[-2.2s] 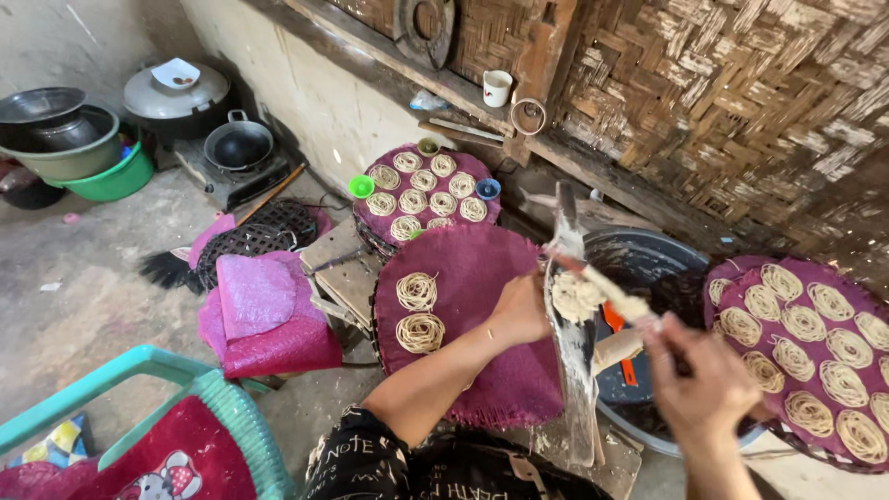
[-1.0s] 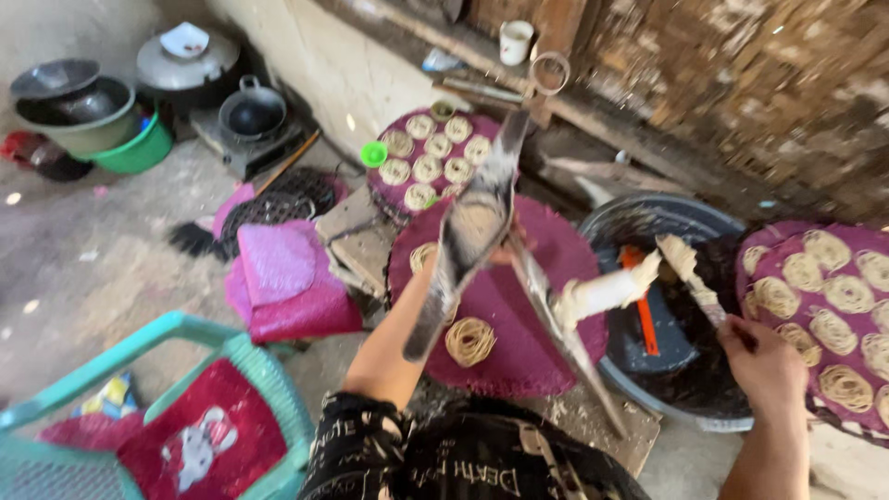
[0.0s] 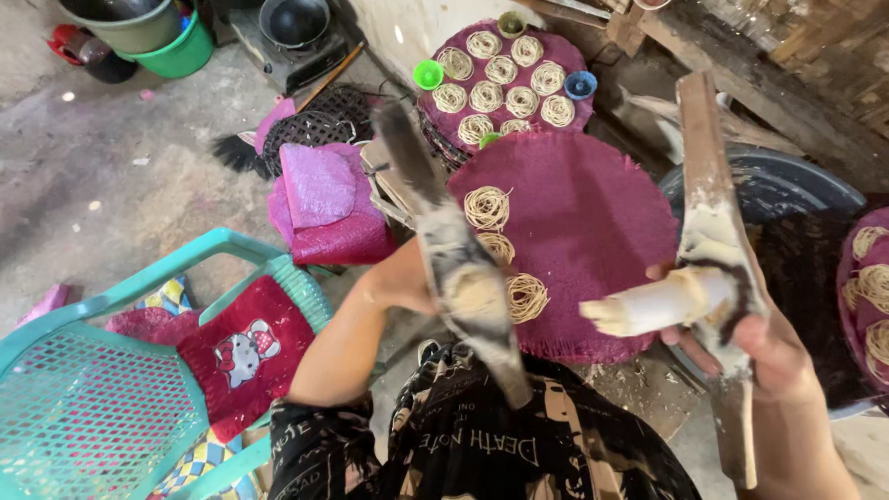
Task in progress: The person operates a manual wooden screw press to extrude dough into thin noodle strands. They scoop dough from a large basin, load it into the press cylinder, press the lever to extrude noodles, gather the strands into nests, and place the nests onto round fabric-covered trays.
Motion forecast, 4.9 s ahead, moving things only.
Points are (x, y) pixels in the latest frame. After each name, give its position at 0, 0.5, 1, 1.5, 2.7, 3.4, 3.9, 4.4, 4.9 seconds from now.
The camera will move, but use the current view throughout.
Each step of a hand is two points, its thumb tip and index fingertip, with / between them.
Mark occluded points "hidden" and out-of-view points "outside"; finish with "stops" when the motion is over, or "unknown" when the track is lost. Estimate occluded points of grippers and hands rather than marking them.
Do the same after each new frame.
wooden press half with metal cylinder: (465, 278) (543, 254) (610, 259) (649, 359) (635, 302) (624, 322) (580, 252) (574, 238) (549, 250)
wooden press half with white plunger: (708, 292) (673, 269) (694, 268) (807, 337) (702, 318) (677, 339) (626, 248) (629, 243) (601, 260)
left hand: (463, 324)/(498, 264) (528, 282)/(539, 247) (612, 281)/(634, 235) (624, 264)/(780, 113) (561, 122)/(589, 166) (584, 158)/(601, 189) (513, 74)/(540, 107) (492, 71)/(521, 109) (461, 78)/(494, 119)
right hand: (748, 327)/(689, 249) (633, 334)/(723, 230) (634, 359)/(732, 258) (681, 394)/(662, 407) (754, 446)/(738, 404) (717, 444)/(696, 413) (675, 319)/(667, 306) (681, 332)/(660, 312) (638, 348)/(633, 333)

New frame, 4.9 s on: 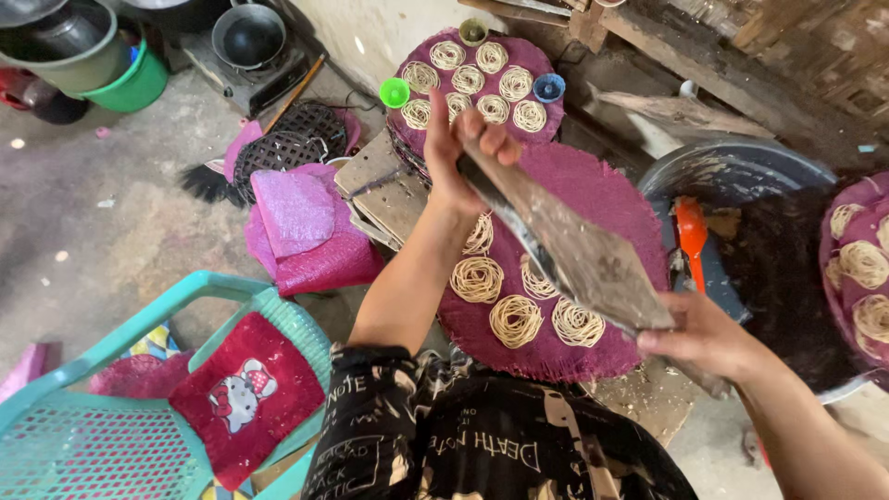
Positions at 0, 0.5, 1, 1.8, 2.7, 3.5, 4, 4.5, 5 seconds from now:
wooden press half with metal cylinder: (538, 258) (584, 273) (551, 222) (551, 213) (562, 211) (515, 186) (489, 187) (536, 204) (556, 166)
wooden press half with white plunger: (590, 264) (624, 272) (581, 205) (591, 208) (596, 199) (542, 168) (525, 176) (560, 186) (592, 156)
left hand: (429, 97)/(468, 137) (494, 111)/(527, 141) (437, 69)/(486, 61) (432, 69)/(481, 59) (440, 51)/(491, 33) (386, 35)/(430, 22) (361, 54)/(402, 45) (425, 70)/(461, 65) (437, 49)/(499, 37)
right hand: (637, 344)/(630, 327) (666, 343)/(650, 323) (629, 246)/(612, 263) (647, 265)/(649, 268) (661, 241)/(636, 274) (602, 208)/(596, 231) (584, 217)/(583, 225) (608, 223)/(602, 228) (631, 206)/(617, 226)

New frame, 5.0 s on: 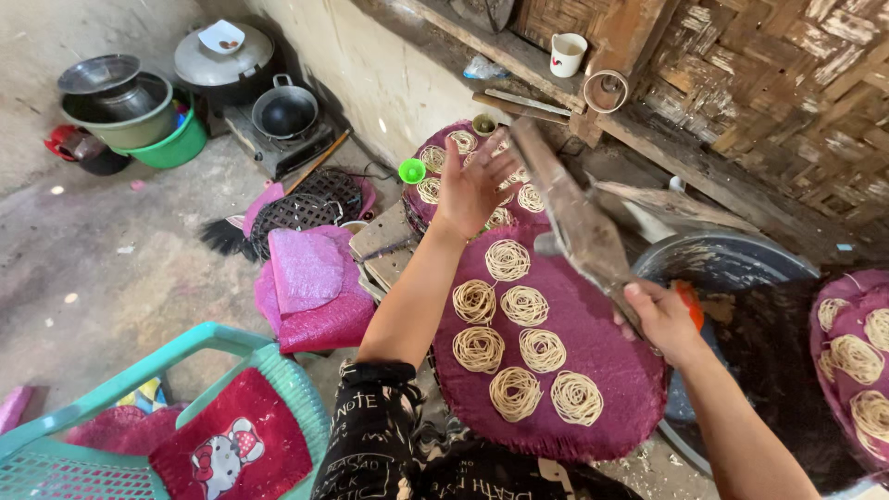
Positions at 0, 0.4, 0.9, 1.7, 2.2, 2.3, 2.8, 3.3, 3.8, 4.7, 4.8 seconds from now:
wooden press half with metal cylinder: (557, 243) (612, 231) (651, 368) (349, 317) (188, 308) (180, 307) (186, 304) (242, 362) (580, 392) (633, 338) (621, 310)
wooden press half with white plunger: (590, 236) (645, 217) (762, 387) (527, 320) (335, 331) (323, 337) (334, 363) (405, 378) (632, 433) (647, 399) (653, 377)
narrow dough spatula: (701, 417) (701, 417) (701, 417) (701, 417) (666, 364) (677, 345) (685, 337) (689, 348) (766, 406) (747, 389) (854, 380)
left hand: (453, 138)/(507, 131) (601, 220)/(594, 206) (588, 363)/(594, 352) (377, 338)/(379, 311) (207, 340)/(220, 349) (204, 340)/(218, 346) (198, 338)/(216, 335) (269, 413)/(255, 370) (594, 400)/(608, 366) (627, 348)/(630, 318) (632, 324)/(629, 294)
right hand: (629, 286)/(616, 304) (652, 287)/(634, 310) (687, 398)/(712, 388) (662, 352)/(682, 304) (656, 361)/(661, 358) (677, 357)/(675, 355) (672, 337)/(669, 355) (697, 361)/(685, 354) (862, 449)/(803, 456) (857, 461)/(845, 459) outside

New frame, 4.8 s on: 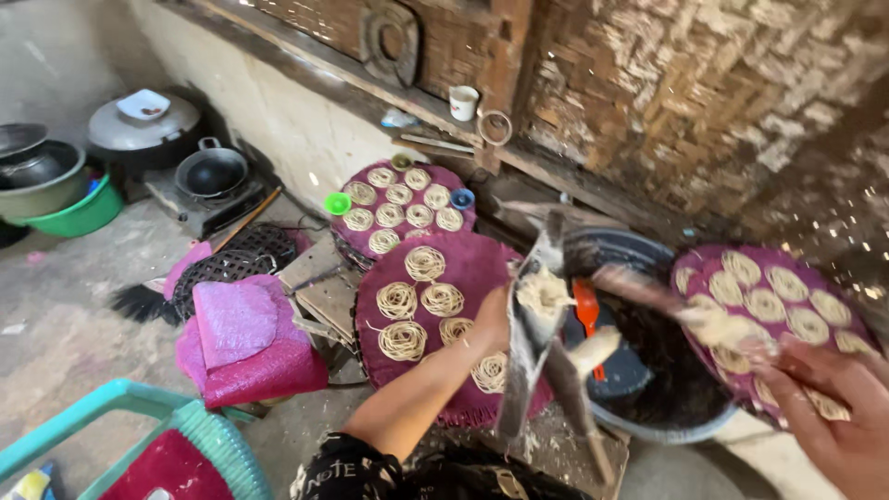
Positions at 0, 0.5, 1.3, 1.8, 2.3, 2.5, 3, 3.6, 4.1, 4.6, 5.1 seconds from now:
wooden press half with metal cylinder: (538, 308) (549, 306) (535, 300) (469, 272) (447, 246) (418, 245) (367, 280) (531, 372) (241, 373) (72, 430) (112, 417)
wooden press half with white plunger: (572, 364) (592, 349) (574, 360) (555, 345) (469, 379) (461, 374) (507, 301) (510, 266) (363, 263) (250, 356) (298, 355)
narrow dough spatula: (702, 319) (666, 349) (638, 353) (698, 318) (600, 324) (593, 347) (613, 324) (600, 316) (623, 320) (555, 290) (555, 290)
round purple fabric-covered tray: (451, 328) (451, 328) (451, 328) (451, 328) (451, 328) (451, 328) (451, 328) (451, 328) (451, 328) (467, 331) (475, 330)
left hand: (548, 318)/(542, 294) (564, 314)/(552, 290) (545, 305)/(541, 288) (510, 284)/(509, 264) (424, 286)/(439, 282) (404, 281)/(418, 274) (435, 301)/(426, 278) (516, 345)/(501, 341) (303, 319)/(266, 313) (126, 421)/(106, 401) (167, 416)/(145, 388)
right hand: (743, 360)/(756, 339) (693, 383)/(710, 372) (652, 385)/(666, 370) (719, 388)/(725, 376) (587, 376)/(594, 352) (595, 409)/(604, 386) (607, 393)/(617, 374) (586, 370)/(595, 357) (629, 375)/(641, 363) (561, 345)/(554, 349) (563, 344)/(561, 347)

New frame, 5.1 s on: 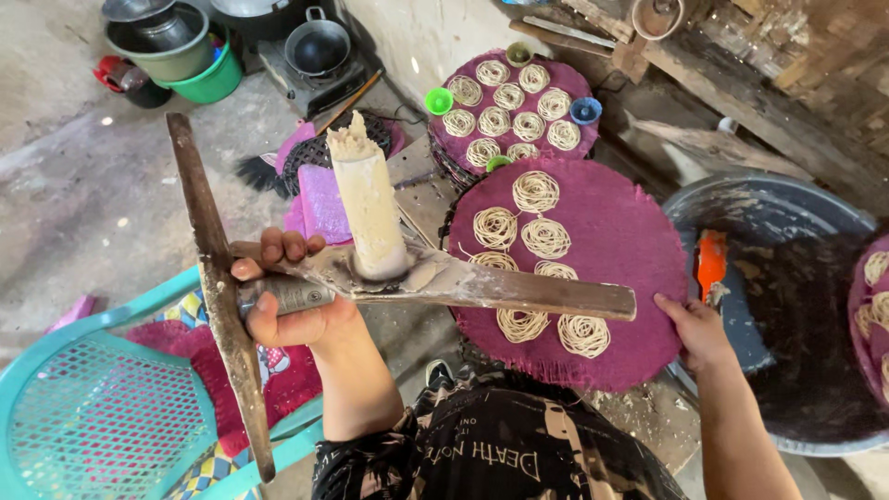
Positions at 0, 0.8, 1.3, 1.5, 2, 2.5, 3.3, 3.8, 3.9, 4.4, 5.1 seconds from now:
wooden press half with metal cylinder: (225, 294) (181, 326) (135, 400) (143, 401) (151, 383) (158, 382) (442, 211) (549, 278) (551, 276) (590, 292) (633, 339)
wooden press half with white plunger: (382, 267) (317, 293) (285, 344) (291, 341) (297, 335) (303, 332) (606, 315) (722, 302) (731, 301) (647, 305) (698, 324)
round purple fabric-covered tray: (567, 272) (550, 279) stops
left hand: (268, 301)/(250, 274) (217, 335)/(208, 316) (194, 412)/(177, 400) (193, 406)/(180, 394) (202, 392)/(185, 376) (204, 387)/(191, 368) (491, 244)/(507, 179) (561, 312)/(596, 268) (561, 311)/(595, 266) (576, 318)/(590, 285) (579, 180)/(627, 126)
right hand: (661, 297)/(656, 298) (640, 311)/(630, 294) (533, 184)/(531, 174) (530, 189)/(535, 179) (525, 183)/(516, 182) (542, 207)/(531, 206) (753, 342)/(611, 332) (720, 374)/(781, 247) (698, 368)/(792, 244) (605, 378)/(665, 319) (778, 400)/(676, 386)

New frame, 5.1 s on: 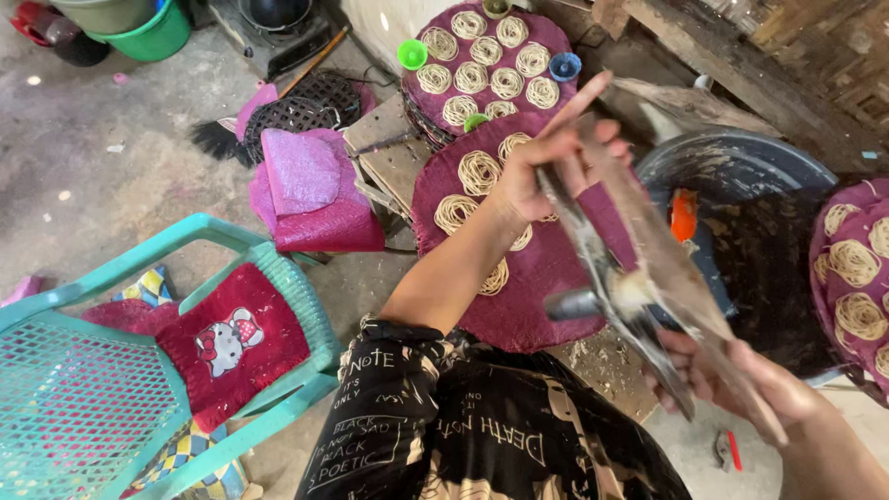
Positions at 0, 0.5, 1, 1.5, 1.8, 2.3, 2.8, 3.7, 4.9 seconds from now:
wooden press half with metal cylinder: (611, 294) (600, 284) (581, 280) (573, 301) (591, 287) (574, 253) (589, 247) (591, 260) (599, 229)
wooden press half with white plunger: (674, 278) (650, 279) (633, 281) (622, 312) (639, 293) (618, 255) (636, 257) (628, 261) (635, 223)
left hand: (562, 133)/(610, 78) (505, 114)/(568, 89) (485, 98)/(563, 71) (518, 140)/(578, 129) (535, 114)/(599, 103) (515, 91)/(562, 79) (513, 84)/(564, 68) (537, 93)/(589, 82) (523, 53)/(571, 36)
right hand: (743, 345)/(649, 339) (713, 357)/(662, 359) (695, 382)/(669, 367) (666, 395)/(652, 388) (685, 383)/(660, 372) (659, 305)/(637, 327) (667, 324)/(670, 334) (676, 329)/(642, 335) (688, 284)/(679, 312)

